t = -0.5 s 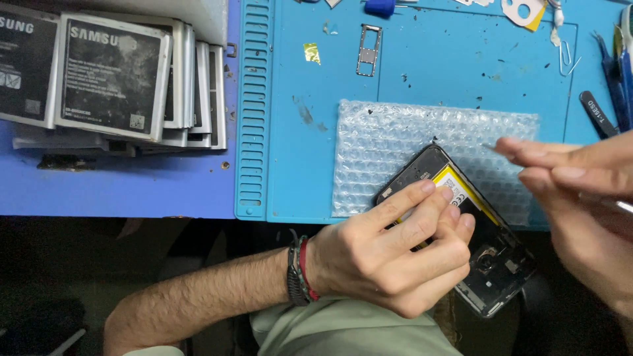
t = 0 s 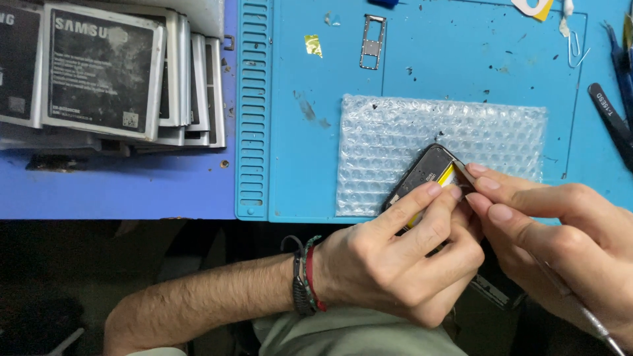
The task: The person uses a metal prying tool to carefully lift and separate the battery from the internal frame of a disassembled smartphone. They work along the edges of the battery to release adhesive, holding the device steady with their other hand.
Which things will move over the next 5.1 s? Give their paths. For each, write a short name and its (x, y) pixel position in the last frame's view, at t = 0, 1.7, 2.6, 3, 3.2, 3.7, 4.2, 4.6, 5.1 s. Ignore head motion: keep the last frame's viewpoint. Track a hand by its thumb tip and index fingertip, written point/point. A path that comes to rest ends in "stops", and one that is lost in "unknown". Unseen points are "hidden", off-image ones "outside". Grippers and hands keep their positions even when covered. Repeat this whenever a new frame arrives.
opened black smartphone with yellow-edged battery: (454, 230) (471, 247) (470, 241) (463, 237) (463, 242) (463, 243) (465, 235) stops
metal prying tool: (534, 256) (625, 185) (547, 256) (518, 259) (548, 248) (543, 251) (546, 250) (527, 250) (526, 251)
left hand: (466, 252)/(472, 217) (476, 245)/(486, 232) (469, 253)/(488, 221) (461, 250)/(476, 223) (471, 246)/(473, 231) (468, 252)/(475, 232) (469, 248)/(489, 215) (458, 253)/(477, 220) (455, 253)/(462, 233)
right hand: (478, 227)/(489, 212) (575, 173)/(573, 174) (491, 212)/(508, 200) (491, 227)/(486, 200) (507, 220)/(477, 176) (498, 241)/(487, 204) (503, 206)/(525, 198) (489, 226)/(481, 194) (488, 227)/(482, 191)

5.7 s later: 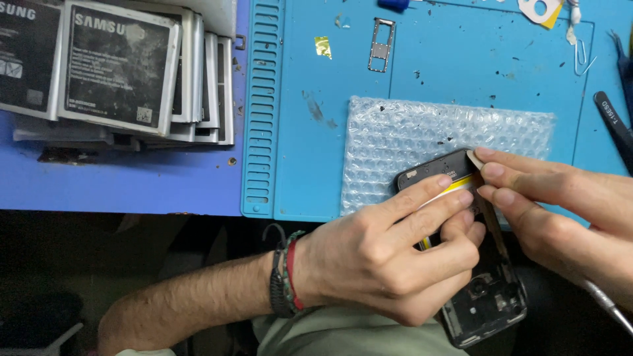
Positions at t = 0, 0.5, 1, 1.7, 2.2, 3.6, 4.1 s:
opened black smartphone with yellow-edged battery: (462, 245) (419, 238) (412, 238) (410, 238) (404, 245) (398, 250) (394, 245)
metal prying tool: (552, 247) (547, 258) (526, 246) (548, 248) (523, 235) (545, 222) (491, 231)
left hand: (474, 244)/(460, 244) (424, 246)/(419, 243) (428, 232)/(411, 247) (423, 233)/(409, 249) (418, 243)/(406, 254) (405, 256)/(405, 254) (403, 252)/(401, 248)
right hand: (507, 216)/(482, 181) (507, 236)/(483, 194) (485, 225)/(458, 184) (521, 229)/(491, 187) (494, 224)/(459, 191) (512, 203)/(486, 179) (462, 224)/(427, 181)

